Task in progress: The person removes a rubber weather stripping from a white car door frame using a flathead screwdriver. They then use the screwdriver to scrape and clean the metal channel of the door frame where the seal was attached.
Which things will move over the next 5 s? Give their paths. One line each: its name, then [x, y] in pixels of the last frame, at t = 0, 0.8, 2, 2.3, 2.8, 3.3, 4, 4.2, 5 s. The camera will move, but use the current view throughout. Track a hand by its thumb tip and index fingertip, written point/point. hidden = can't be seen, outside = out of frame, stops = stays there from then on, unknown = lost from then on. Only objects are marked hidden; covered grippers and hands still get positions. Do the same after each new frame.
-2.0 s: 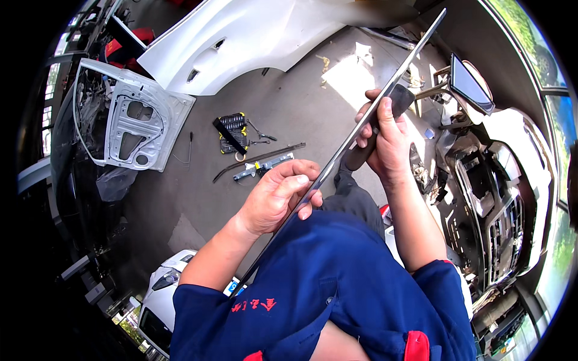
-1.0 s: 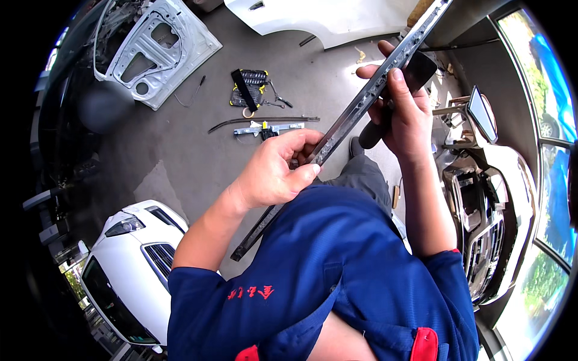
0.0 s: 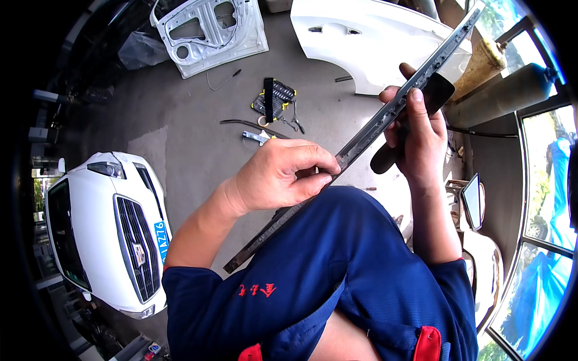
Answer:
long black and chrome weather strip: [353, 151] [352, 169] [381, 159] [380, 157] [380, 163] [376, 124] [360, 128] [354, 125] [348, 126]
flat metal scraper with dark handle: [408, 126] [403, 144] [428, 143] [423, 147] [426, 151] [390, 151] [400, 132] [393, 125] [437, 91]
left hand: [325, 177]/[335, 169] [315, 191]/[323, 185] [339, 188]/[351, 180] [335, 191]/[343, 177] [306, 160]/[312, 157] [364, 128]/[368, 140] [342, 151]/[360, 113] [337, 156]/[352, 116] [305, 169]/[328, 127]
right hand: [418, 90]/[403, 71] [410, 110]/[397, 97] [442, 110]/[426, 88] [437, 114]/[420, 90] [441, 123]/[425, 97] [383, 136]/[366, 106] [383, 119]/[395, 105] [377, 120]/[386, 115] [420, 82]/[433, 61]

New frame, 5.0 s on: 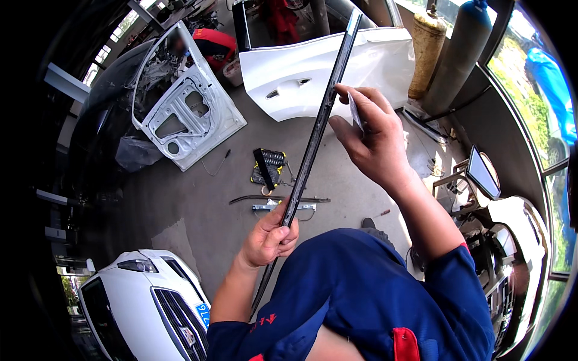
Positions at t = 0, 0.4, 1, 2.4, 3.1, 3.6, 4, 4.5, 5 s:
long black and chrome weather strip: [299, 188] [298, 197] [290, 206] [247, 230] [273, 210] [268, 212] [255, 219] [252, 233] [258, 227]
flat metal scraper with dark handle: [358, 119] [337, 123] [308, 181] [392, 149] [296, 203] [293, 192] [280, 215] [281, 216] [271, 208]
left hand: [286, 231]/[290, 192] [292, 232]/[293, 189] [297, 207]/[296, 166] [252, 226]/[248, 189] [284, 215]/[276, 179] [274, 218]/[268, 186] [262, 226]/[258, 190] [255, 234]/[257, 204] [264, 233]/[256, 193]
right hand: [340, 120]/[341, 95] [325, 134]/[330, 119] [306, 191]/[310, 171] [384, 155]/[386, 149] [289, 205]/[274, 181] [271, 210]/[273, 201] [270, 227]/[260, 204] [282, 228]/[283, 220] [272, 219]/[277, 210]

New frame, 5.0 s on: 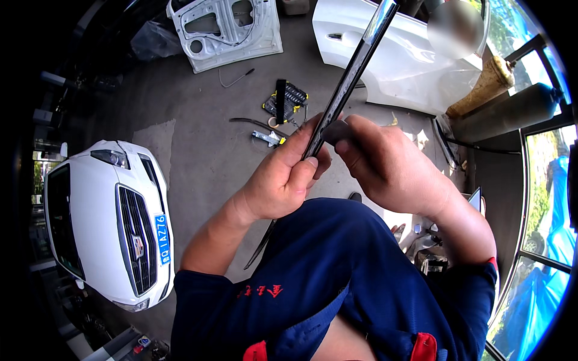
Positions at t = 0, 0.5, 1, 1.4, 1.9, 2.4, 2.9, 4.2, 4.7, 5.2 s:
long black and chrome weather strip: [310, 153] [318, 159] [311, 147] [318, 150] [320, 156] [315, 150] [316, 152] [287, 143] [273, 150] [268, 132]
flat metal scraper with dark handle: [348, 139] [346, 147] [354, 128] [351, 135] [349, 146] [342, 140] [342, 137] [339, 202] [395, 165] [379, 161]
left hand: [312, 164]/[328, 114] [326, 168]/[345, 126] [319, 156]/[339, 112] [324, 161]/[345, 117] [325, 166]/[349, 131] [321, 162]/[343, 121] [323, 158]/[334, 115] [301, 142]/[315, 105] [272, 123]/[304, 144] [271, 124]/[285, 152]
right hand: [346, 152]/[351, 145] [346, 161]/[349, 136] [348, 143]/[352, 135] [351, 145]/[359, 140] [351, 157]/[357, 152] [332, 151]/[343, 147] [328, 144]/[339, 146] [332, 213]/[340, 196] [381, 171]/[391, 177] [354, 167]/[367, 168]

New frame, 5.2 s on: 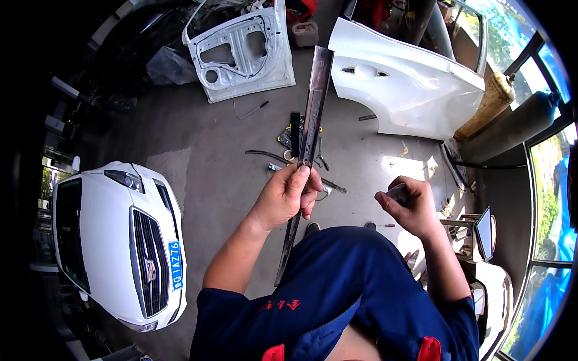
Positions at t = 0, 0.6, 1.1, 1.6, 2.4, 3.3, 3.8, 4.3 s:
long black and chrome weather strip: [303, 171] [287, 192] [293, 201] [324, 199] [376, 196] [357, 191] [298, 176] [281, 161]
flat metal scraper with dark handle: [399, 194] [350, 175] [355, 173] [369, 181] [440, 159] [412, 155] [368, 135] [309, 148]
left hand: [306, 164]/[317, 189] [287, 190]/[297, 198] [296, 203]/[299, 205] [322, 203]/[325, 208] [360, 206]/[360, 214] [348, 199]/[349, 210] [300, 175]/[301, 182] [282, 164]/[287, 163]
right hand: [378, 201]/[389, 201] [331, 182]/[329, 170] [326, 169]/[336, 157] [360, 164]/[362, 155] [424, 159]/[425, 146] [396, 156]/[398, 144] [346, 128]/[351, 124] [293, 147]/[303, 133]

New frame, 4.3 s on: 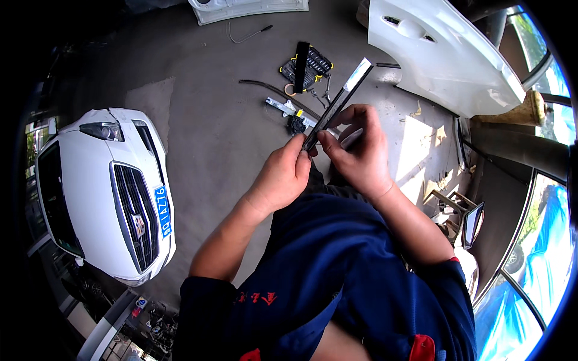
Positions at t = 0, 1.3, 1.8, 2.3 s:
long black and chrome weather strip: [305, 149] [364, 160] [300, 116] [272, 84]
flat metal scraper with dark handle: [350, 143] [397, 164] [395, 91] [332, 78]
left hand: [306, 152]/[311, 148] [363, 159]/[366, 152] [277, 130]/[279, 142] [261, 96]/[270, 95]
right hand: [327, 136]/[345, 119] [392, 139]/[394, 124] [401, 58]/[403, 58] [328, 45]/[340, 44]

